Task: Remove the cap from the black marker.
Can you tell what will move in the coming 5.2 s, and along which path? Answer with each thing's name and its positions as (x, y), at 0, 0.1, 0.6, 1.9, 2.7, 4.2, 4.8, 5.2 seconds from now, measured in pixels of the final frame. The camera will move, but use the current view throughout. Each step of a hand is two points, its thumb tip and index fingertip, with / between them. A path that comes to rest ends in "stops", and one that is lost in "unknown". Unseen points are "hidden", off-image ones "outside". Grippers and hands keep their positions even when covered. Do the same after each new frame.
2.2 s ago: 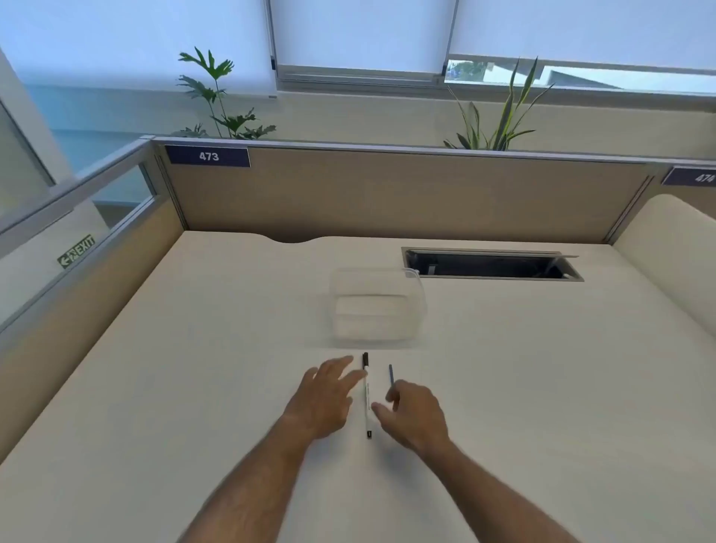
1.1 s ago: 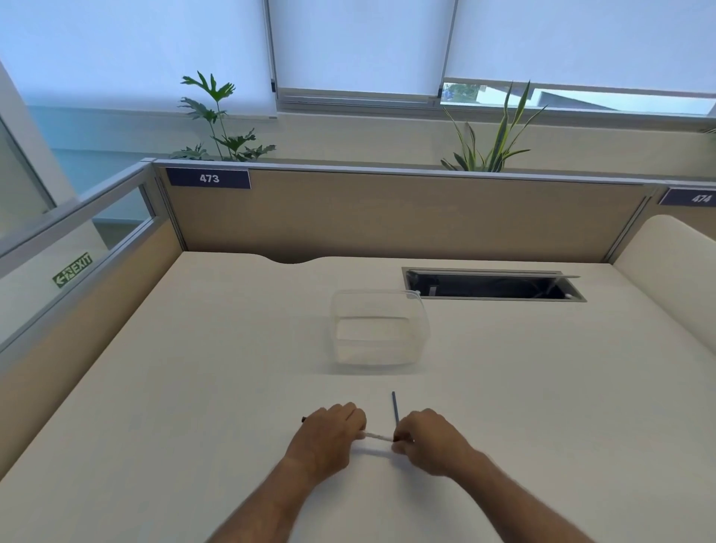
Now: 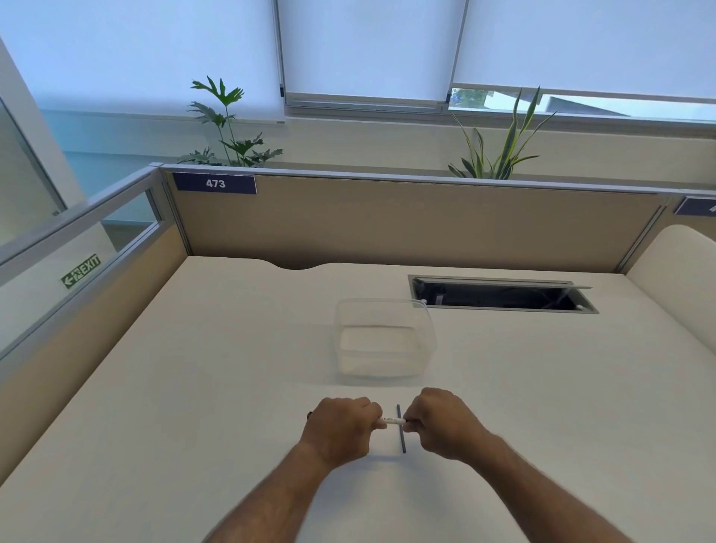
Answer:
left hand: (376, 424)/(361, 429) (377, 418)/(366, 422) (381, 417)/(370, 433) (365, 419)/(378, 420) (369, 421)/(377, 422) (393, 414)/(397, 417) (392, 417)/(403, 418) (390, 417)/(387, 414)
right hand: (408, 420)/(409, 423) (408, 421)/(412, 427) (411, 434)/(415, 438) (403, 417)/(407, 423) (405, 422)/(409, 428) (414, 417)/(414, 421) (417, 433)/(422, 433) (400, 434)/(396, 398)

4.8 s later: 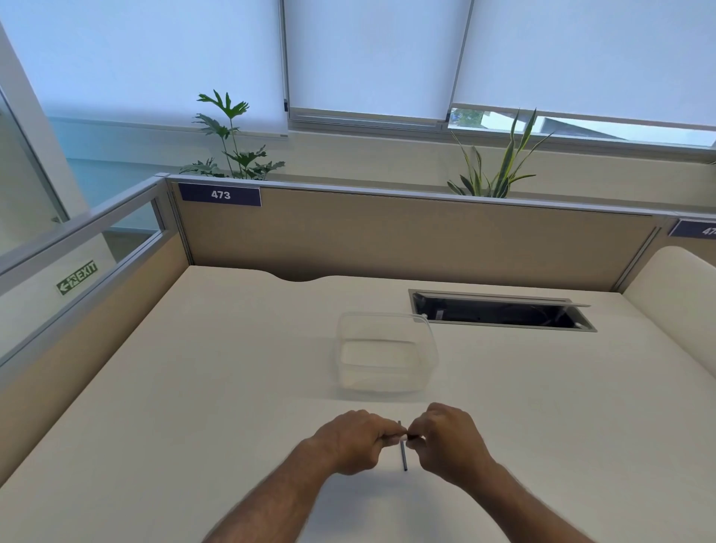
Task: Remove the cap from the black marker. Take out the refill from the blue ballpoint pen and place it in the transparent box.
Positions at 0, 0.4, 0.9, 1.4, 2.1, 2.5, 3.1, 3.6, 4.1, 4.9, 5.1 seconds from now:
white pen barrel with black cap: (362, 439) (356, 438) (354, 428) (355, 418) (358, 410) (360, 410) (372, 407) (405, 404) (390, 413) (378, 414) (375, 414)
black pen end plug: hidden (411, 437) (414, 429) (436, 417) (449, 447) hidden hidden hidden hidden hidden hidden
left hand: (394, 433)/(405, 435) (393, 433)/(390, 430) (384, 423)/(383, 425) (372, 405)/(374, 410) (358, 388)/(359, 389) (360, 390)/(358, 391) (364, 378)/(360, 379) (375, 406)/(374, 416) (364, 444)/(366, 429) (354, 450)/(329, 407) (369, 446)/(355, 414)
right hand: (419, 450)/(425, 450) (402, 451)/(398, 414) (420, 428)/(412, 425) (434, 429)/(434, 424) (445, 464)/(453, 465) (403, 444)/(419, 452) (382, 430)/(383, 424) (420, 403)/(424, 396) (395, 401)/(394, 395) (378, 402)/(377, 395) (376, 402)/(375, 393)

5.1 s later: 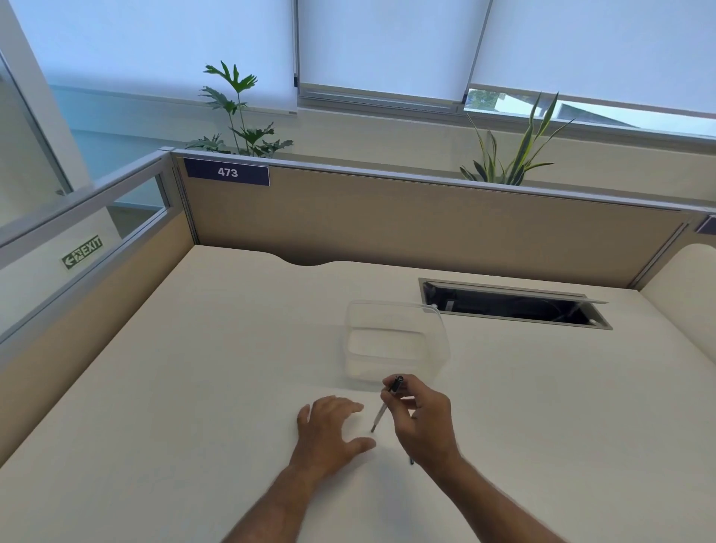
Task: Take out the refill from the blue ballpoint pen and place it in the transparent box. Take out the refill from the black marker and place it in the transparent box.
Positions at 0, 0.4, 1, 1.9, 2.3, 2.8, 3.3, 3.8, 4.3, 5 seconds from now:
white pen barrel with black cap: (385, 408) (385, 402) (418, 372) (393, 403) (383, 394) (375, 377) (374, 381) (370, 389) (366, 392) (373, 396)
blue pen refill: (409, 444) (409, 444) (409, 444) (409, 444) (409, 444) (409, 444) (409, 444) (409, 444) (412, 431) (423, 342)
black pen refill: hidden hidden (365, 397) (401, 380) (408, 359) (405, 333) (401, 358) stops
left hand: (377, 439)/(362, 404) (374, 422)/(370, 419) (370, 410)/(365, 412) (405, 387)/(406, 381) (393, 384)/(395, 377) (384, 360)/(381, 355) (383, 365)/(380, 360) (380, 373)/(379, 369) (378, 376)/(381, 369) (390, 381)/(396, 370)
right hand: (387, 395)/(386, 387) (389, 389)/(388, 381) (422, 370)/(430, 363) (397, 386)/(399, 377) (403, 362)/(404, 354) (408, 333)/(403, 325) (408, 373)/(416, 373) (407, 450)/(421, 444) (419, 437)/(415, 440) (421, 345)/(423, 338)

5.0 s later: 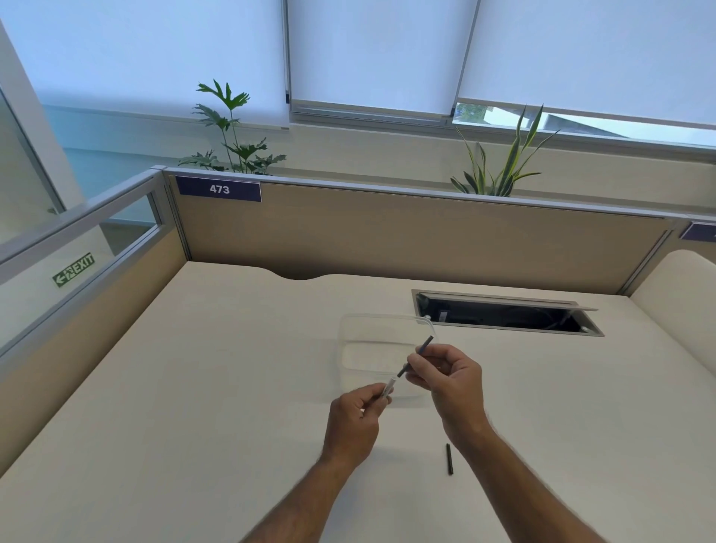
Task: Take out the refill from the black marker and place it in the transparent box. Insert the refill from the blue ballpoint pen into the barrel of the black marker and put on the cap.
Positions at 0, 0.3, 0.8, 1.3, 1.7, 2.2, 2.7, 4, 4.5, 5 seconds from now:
blue pen refill: (415, 356) (408, 360) (409, 361) (405, 364) (390, 384) (373, 395) hidden hidden hidden hidden
black pen end plug: (450, 459) (450, 459) (450, 459) (450, 459) (450, 459) (450, 459) (449, 459) (416, 395) (421, 405) (422, 409)
left hand: (383, 396)/(389, 384) (381, 397)/(387, 385) (384, 397)/(387, 384) (384, 398)/(388, 385) (386, 393)/(392, 380) (379, 396)/(388, 385) (379, 401)/(389, 389) (379, 408)/(393, 399) (383, 415)/(397, 411) (390, 417)/(403, 419)
right hand: (413, 359)/(415, 352) (408, 362)/(409, 354) (409, 363)/(410, 355) (405, 367)/(406, 359) (392, 384)/(395, 376) (436, 432)/(450, 436) (455, 479)/(462, 485) (423, 402)/(418, 394) (421, 414)/(417, 404) (413, 419)/(410, 410)

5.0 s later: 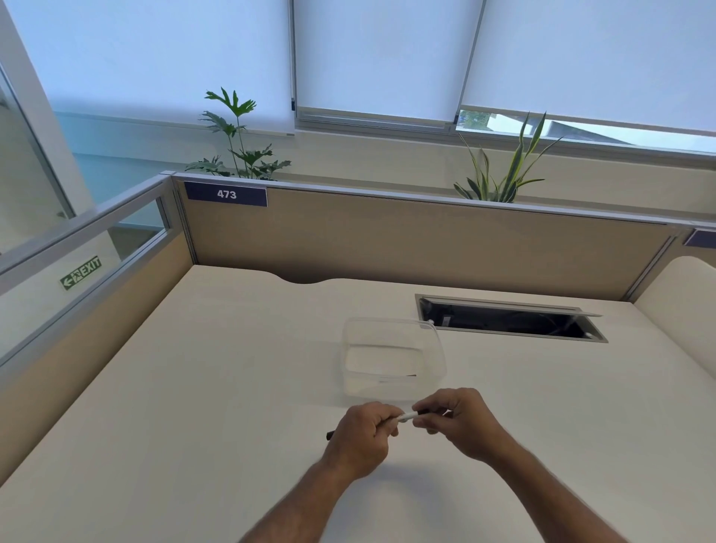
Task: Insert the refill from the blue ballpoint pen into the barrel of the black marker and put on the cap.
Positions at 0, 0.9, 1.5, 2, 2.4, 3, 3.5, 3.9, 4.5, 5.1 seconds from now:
left hand: (393, 419)/(406, 421) (397, 422)/(402, 439) (406, 418)/(404, 419) (398, 419)/(397, 431) (409, 421)/(406, 416) (404, 424)/(400, 440) (405, 420)/(400, 431) (408, 426)/(404, 435) (404, 418)/(403, 432) (412, 427)/(401, 421)
right hand: (416, 422)/(414, 412) (420, 425)/(412, 424) (418, 420)/(413, 424) (417, 421)/(417, 438) (417, 406)/(431, 453) (420, 410)/(438, 445) (424, 407)/(431, 441) (422, 411)/(442, 443) (427, 406)/(435, 437) (422, 405)/(443, 440)

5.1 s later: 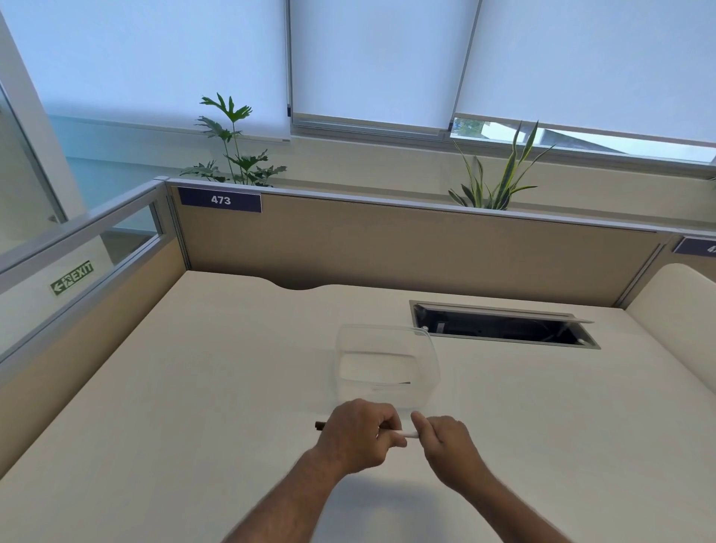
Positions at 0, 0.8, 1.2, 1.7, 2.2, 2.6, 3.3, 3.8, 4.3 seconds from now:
white pen barrel with black cap: (375, 431) (379, 444) (375, 424) (372, 423) (371, 426) (370, 424) (380, 421) (439, 416) (443, 418)
black pen end plug: hidden hidden hidden hidden hidden hidden (398, 392) (439, 375) hidden
left hand: (405, 436)/(394, 430) (402, 433)/(400, 450) (408, 431)/(398, 423) (404, 427)/(395, 424) (403, 427)/(398, 428) (402, 431)/(394, 425) (405, 417)/(395, 405) (375, 466)/(342, 434) (370, 474)/(332, 429)
right hand: (416, 414)/(436, 449) (420, 420)/(433, 449) (419, 413)/(430, 444) (418, 410)/(427, 444) (412, 409)/(429, 441) (412, 410)/(427, 441) (391, 404)/(383, 402) (446, 369)/(420, 406) (448, 369)/(456, 410)

